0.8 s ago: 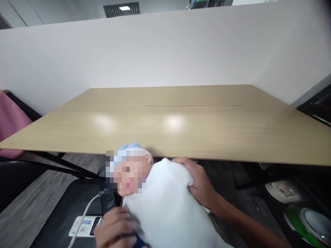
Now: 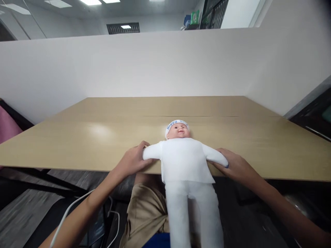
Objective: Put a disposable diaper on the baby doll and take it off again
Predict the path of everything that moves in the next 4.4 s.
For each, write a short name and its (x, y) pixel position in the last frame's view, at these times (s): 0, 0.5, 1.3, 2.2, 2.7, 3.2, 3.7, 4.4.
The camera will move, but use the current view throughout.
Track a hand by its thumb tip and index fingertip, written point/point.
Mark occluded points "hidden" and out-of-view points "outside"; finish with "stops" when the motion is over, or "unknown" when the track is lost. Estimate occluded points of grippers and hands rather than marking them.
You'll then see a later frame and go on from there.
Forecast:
baby doll in white outfit: (187, 172) (175, 130) (171, 112) stops
white disposable diaper: (182, 181) (182, 181) hidden (186, 204) (187, 200) stops
left hand: (154, 158)/(151, 148) (155, 126)/(148, 123) (155, 113)/(148, 108) outside/(132, 247) (96, 213)/(89, 223) outside (179, 192)/(176, 196) outside
right hand: (213, 159)/(213, 158) (194, 127)/(192, 124) (189, 114)/(191, 107) (206, 229)/outside (205, 218)/(210, 234) (211, 196)/(212, 194) (197, 189)/(199, 187) (192, 191)/(198, 185)

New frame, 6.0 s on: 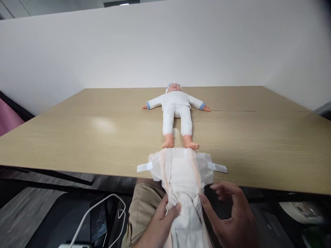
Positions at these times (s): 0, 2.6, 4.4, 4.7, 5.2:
baby doll in white outfit: (176, 105) (167, 95) (173, 109) stops
white disposable diaper: hidden (175, 128) (174, 124) (174, 106) (172, 117)
right hand: (199, 196)/(208, 189) (184, 112)/(186, 109) (185, 133)/(179, 127) unknown

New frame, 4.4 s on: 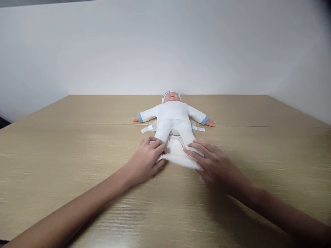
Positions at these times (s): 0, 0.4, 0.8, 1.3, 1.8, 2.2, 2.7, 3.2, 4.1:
white disposable diaper: (176, 148) (175, 123) (172, 137) (176, 142) (176, 143) (174, 140) (171, 143) (172, 145) (174, 143)
left hand: (165, 158)/(166, 157) (167, 108)/(165, 114) (163, 118)/(161, 127) (187, 124)/(183, 123) (194, 137)/(189, 124) (182, 128)/(176, 108) (149, 140)/(143, 141) (165, 120)/(158, 130) (170, 173)/(167, 176)

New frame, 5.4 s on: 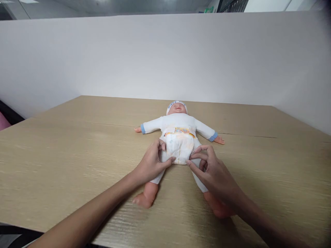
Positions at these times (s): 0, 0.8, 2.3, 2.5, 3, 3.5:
baby doll in white outfit: (178, 131) (178, 131) outside outside outside outside
left hand: (173, 158)/(164, 152) (171, 151)/(173, 150) outside outside outside outside
right hand: (188, 160)/(193, 156) (190, 161)/(188, 159) outside outside outside outside

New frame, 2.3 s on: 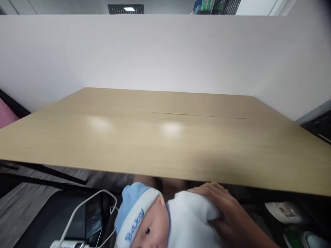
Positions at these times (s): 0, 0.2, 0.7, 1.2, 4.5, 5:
baby doll in white outfit: (189, 227) outside (176, 238) (180, 231) (166, 222) (167, 222)
white disposable diaper: hidden outside outside outside hidden (190, 202)
left hand: outside/(169, 218) outside/(153, 228) outside/(134, 234) outside/(182, 236) outside outside
right hand: (211, 211)/(191, 194) (201, 216)/(183, 195) (200, 226)/(194, 216) (193, 207)/(192, 211) unknown

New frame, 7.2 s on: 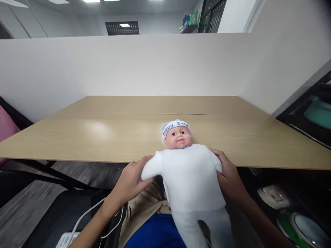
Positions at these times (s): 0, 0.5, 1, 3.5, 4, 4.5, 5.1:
baby doll in white outfit: (194, 193) (183, 163) (172, 130) (169, 108) stops
left hand: (152, 176)/(155, 160) (152, 151)/(148, 144) (151, 124)/(147, 121) unknown
right hand: (209, 166)/(206, 153) (201, 149)/(203, 146) (188, 124)/(187, 122) unknown

